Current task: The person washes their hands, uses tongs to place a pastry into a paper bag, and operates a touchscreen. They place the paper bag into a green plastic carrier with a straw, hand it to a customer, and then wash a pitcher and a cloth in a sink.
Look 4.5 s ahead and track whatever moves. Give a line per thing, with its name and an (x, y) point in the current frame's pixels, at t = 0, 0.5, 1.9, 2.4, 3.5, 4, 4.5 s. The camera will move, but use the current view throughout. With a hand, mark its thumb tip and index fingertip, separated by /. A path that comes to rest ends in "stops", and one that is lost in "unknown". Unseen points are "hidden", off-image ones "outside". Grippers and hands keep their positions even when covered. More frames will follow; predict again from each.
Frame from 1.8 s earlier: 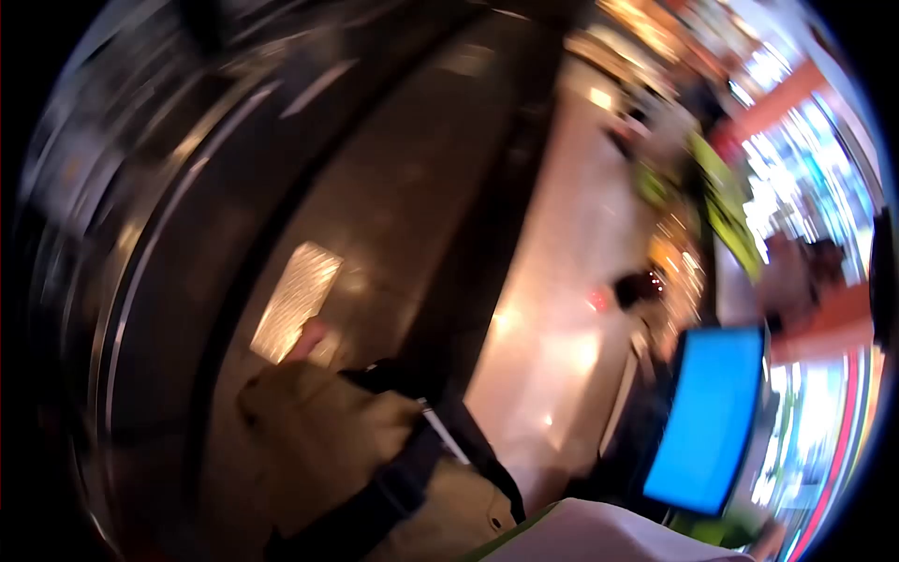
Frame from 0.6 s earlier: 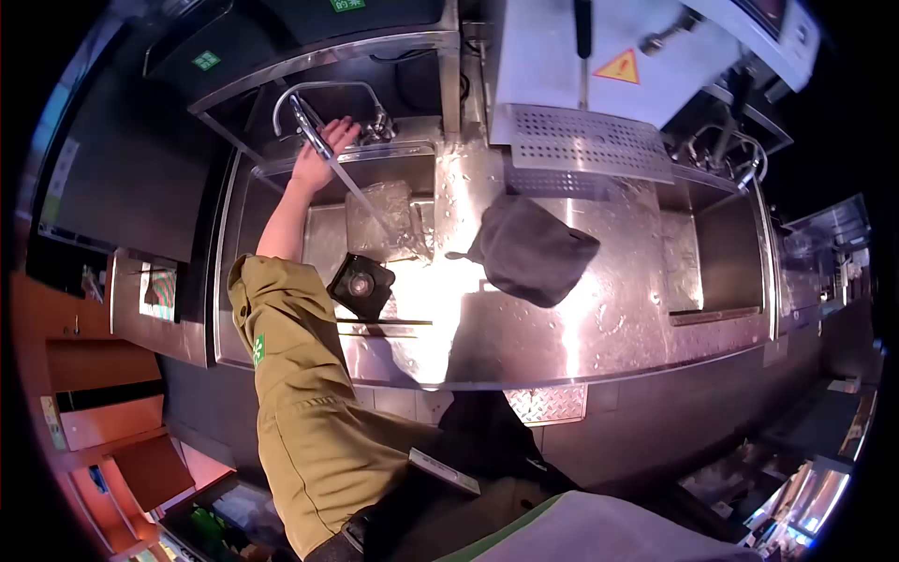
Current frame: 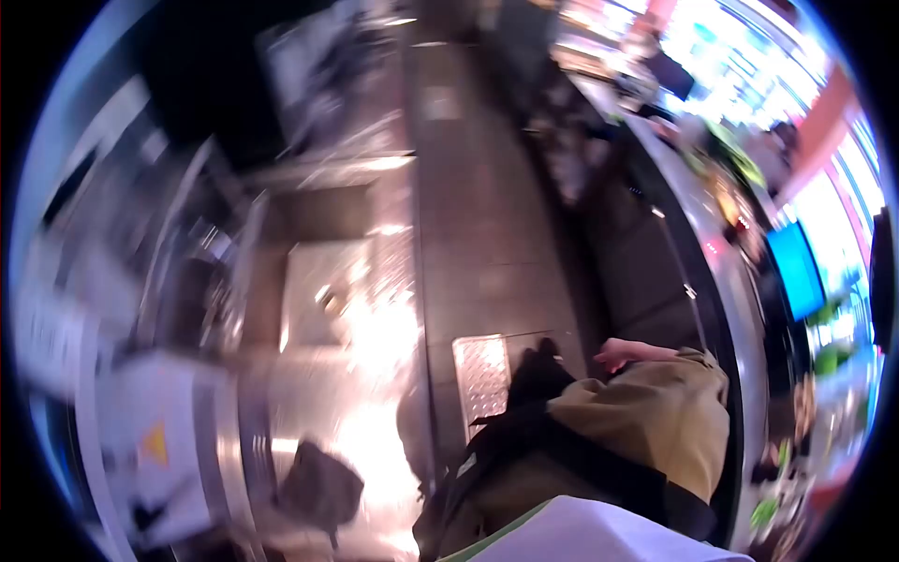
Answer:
white paper bag with green print: hidden hidden (613, 75) (616, 65) (565, 22) (576, 30) (583, 50)
left hand: (315, 536)/(299, 534) (527, 161)/(532, 159) (572, 51)/(572, 53) (605, 62)/(605, 67) (571, 32)/(573, 34) (584, 39)/(586, 42) (568, 44)/(567, 48)
right hand: (597, 368)/(603, 366) (599, 194)/(600, 200) (604, 79)/(606, 81) (605, 64)/(604, 66) (657, 79)/(659, 79) (658, 68)/(664, 67) (600, 52)/(600, 53)

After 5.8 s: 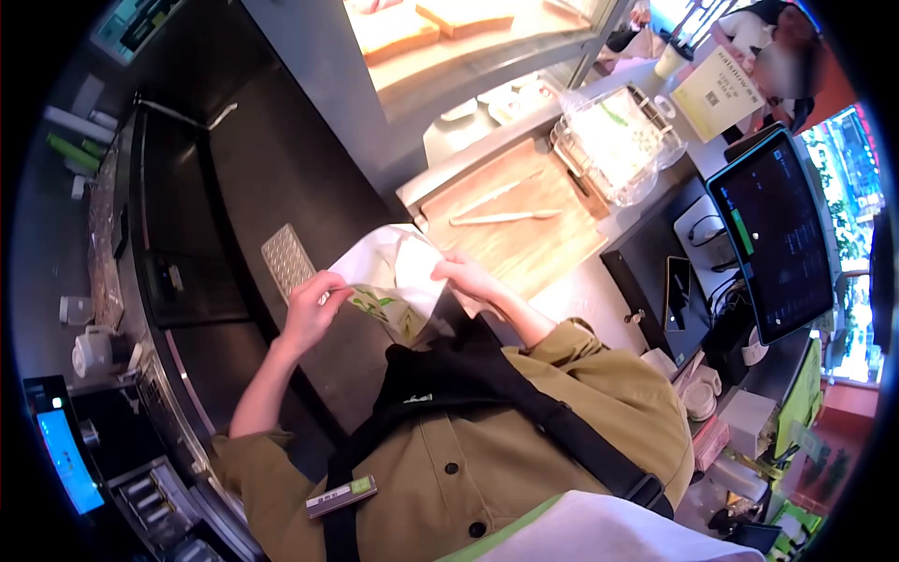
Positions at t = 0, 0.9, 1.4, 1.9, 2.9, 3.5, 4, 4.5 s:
white paper bag with green print: (389, 281) (245, 109) (224, 76) (254, 77) (235, 50) (213, 92) (233, 78) (216, 40)
wooden tongs: (499, 205) (506, 283) (310, 89) (344, 29) (286, 51) (248, 154) (217, 170) (163, 204)
pink pastry: outside outside outside outside outside hidden hidden (222, 51)
sliding glass display door: hidden (298, 9) outside outside stops
left hand: (348, 295)/(343, 282) (278, 95)/(289, 87) (232, 44)/(228, 45) (275, 54)/(281, 51) (243, 27)/(251, 28) (217, 102)/(217, 101) (193, 80)/(221, 61) (204, 47)/(224, 33)
right hand: (431, 274)/(420, 268) (441, 263)/(457, 261) (271, 65)/(271, 79) (313, 8)/(300, 20) (252, 40)/(251, 59) (219, 130)/(223, 147) (220, 132)/(225, 123) (115, 232)/(159, 202)

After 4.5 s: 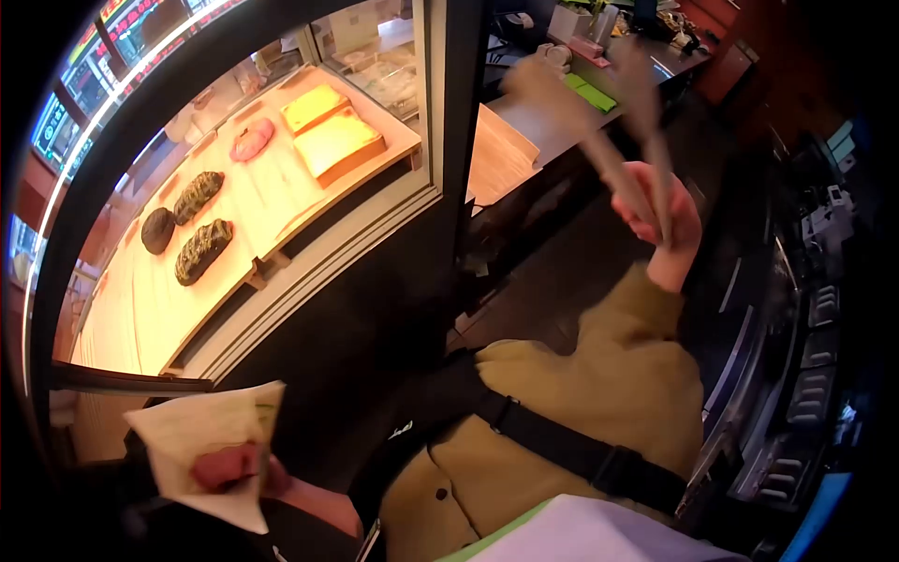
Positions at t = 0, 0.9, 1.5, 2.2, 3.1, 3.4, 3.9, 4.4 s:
white paper bag with green print: (211, 450) (188, 393) (412, 223) (486, 134) (526, 63) (532, 63) (503, 111) (508, 44)
wooden tongs: (618, 148) (474, 144) stops
pink pastry: (225, 466) hidden hidden hidden (531, 83) (535, 82) (508, 125) (513, 67)
sliding glass display door: (119, 414) (217, 268) (376, 151) hidden hidden hidden hidden hidden
left hand: (218, 474)/(201, 436) (257, 353)/(222, 291) (414, 231)/(379, 162) (525, 174)/(451, 178) (551, 78)/(534, 72) (548, 75)/(532, 69) (507, 116)/(501, 105) (516, 57)/(514, 49)
right hand: (679, 190)/(616, 177) (506, 114)/(515, 102) (509, 34)/(507, 26) (505, 14)/(504, 8) (494, 6)/(496, 2) (494, 7)/(497, 3) (515, 2)/outside (518, 3)/outside

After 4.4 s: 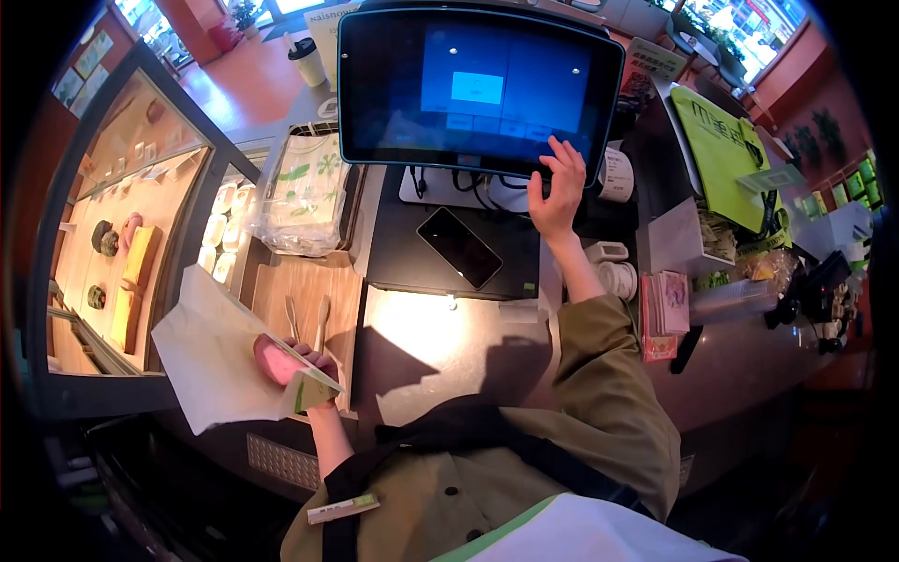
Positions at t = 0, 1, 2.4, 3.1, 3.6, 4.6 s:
white paper bag with green print: (232, 354) (407, 255) (647, 488) (671, 423) (677, 413) (589, 386)
left hand: (272, 359)/(284, 342) (339, 316)/(377, 296) (669, 491)/(688, 488) (646, 421)/(654, 420) (673, 403)/(664, 404) (576, 384)/(562, 394)
right hand: (540, 173)/(546, 160) (627, 200)/(615, 189) (675, 494)/(686, 486) (663, 456)/(668, 454) (685, 433)/(680, 435) (648, 357)/(651, 347)

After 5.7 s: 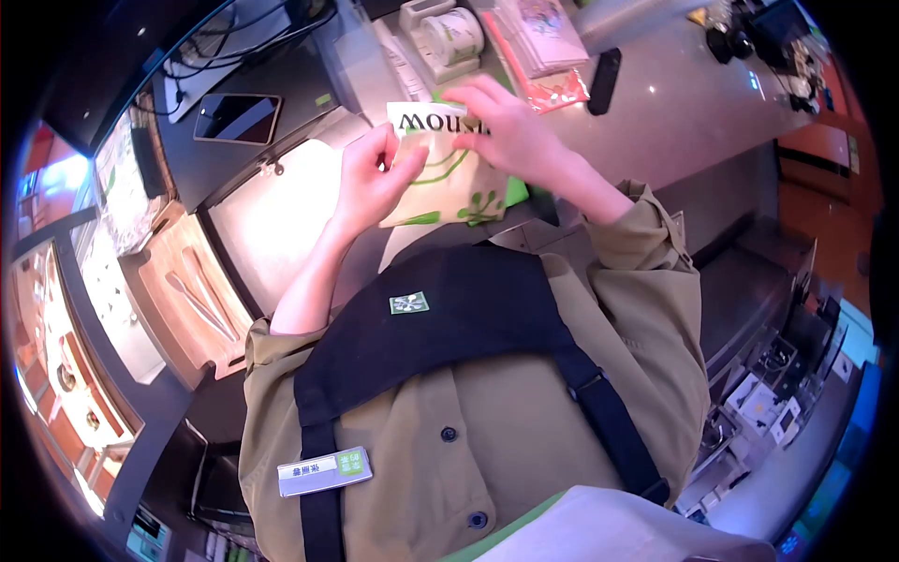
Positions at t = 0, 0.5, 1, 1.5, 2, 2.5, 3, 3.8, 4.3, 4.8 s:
white paper bag with green print: (447, 166) (642, 156) (656, 134) (656, 134) (656, 134) (656, 134) (656, 134) (663, 130) (575, 216) (533, 218)
green plastic carrier bag: (514, 190) (514, 190) (509, 161) (522, 167) (628, 207) (660, 256) (613, 224) (544, 169) (599, 177) (613, 214)
left hand: (422, 154)/(393, 170) (489, 177)/(487, 166) (472, 168)/(472, 161) (467, 165)/(459, 126) (548, 159)/(556, 168) (569, 150)/(568, 154) (495, 185)/(507, 164) (443, 154)/(447, 124) (484, 162)/(490, 114) (476, 221)/(507, 190)
right hand: (461, 136)/(449, 87) (659, 171)/(648, 164) (487, 179)/(489, 169) (534, 173)/(541, 178) (593, 127)/(586, 134) (571, 166)/(577, 166) (574, 123)/(575, 116) (658, 146)/(650, 149) (614, 197)/(596, 187) (548, 187)/(538, 167)

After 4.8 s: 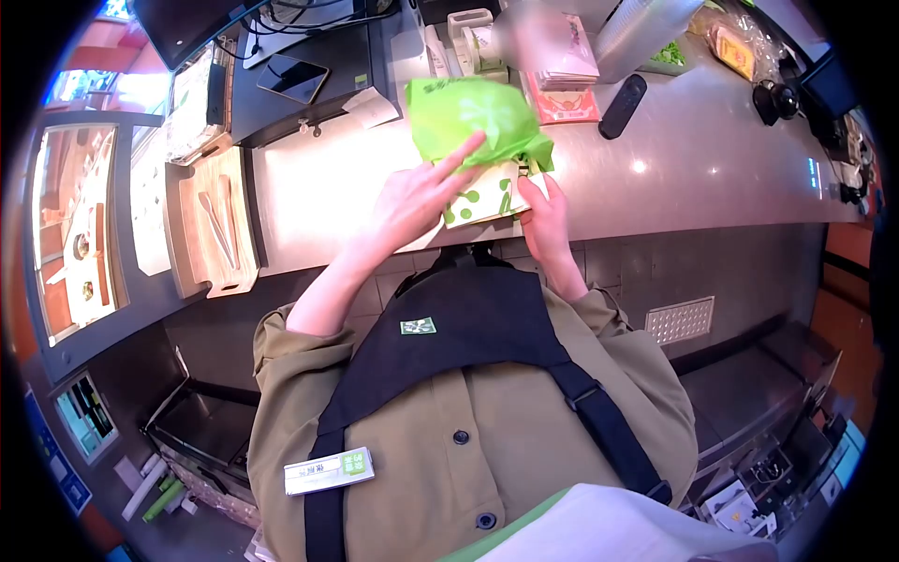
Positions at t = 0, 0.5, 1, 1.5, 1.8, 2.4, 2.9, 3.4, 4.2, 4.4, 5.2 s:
white paper bag with green print: (489, 194) (451, 252) (289, 170) (265, 157) (263, 137) (247, 129) (222, 142) (284, 124) (485, 52) (485, 58) (490, 49)
green plastic carrier bag: (475, 122) (419, 235) (296, 165) (287, 152) (274, 142) (269, 131) (236, 126) (306, 130) (479, 69) stops
small gray packet: hidden hidden hidden hidden hidden outside (274, 53) outside hidden hidden hidden
left hand: (437, 188)/(471, 164) (402, 273)/(437, 233) (272, 170)/(288, 142) (231, 162)/(258, 122) (224, 151)/(252, 110) (234, 134)/(249, 81) (213, 134)/(234, 73) (268, 136)/(316, 84) (435, 79)/(479, 65) (431, 77)/(474, 66) (430, 72)/(466, 57)
right hand: (526, 182)/(523, 164) (477, 239)/(477, 234) outside outside outside outside (290, 41)/(293, 38) outside outside outside outside

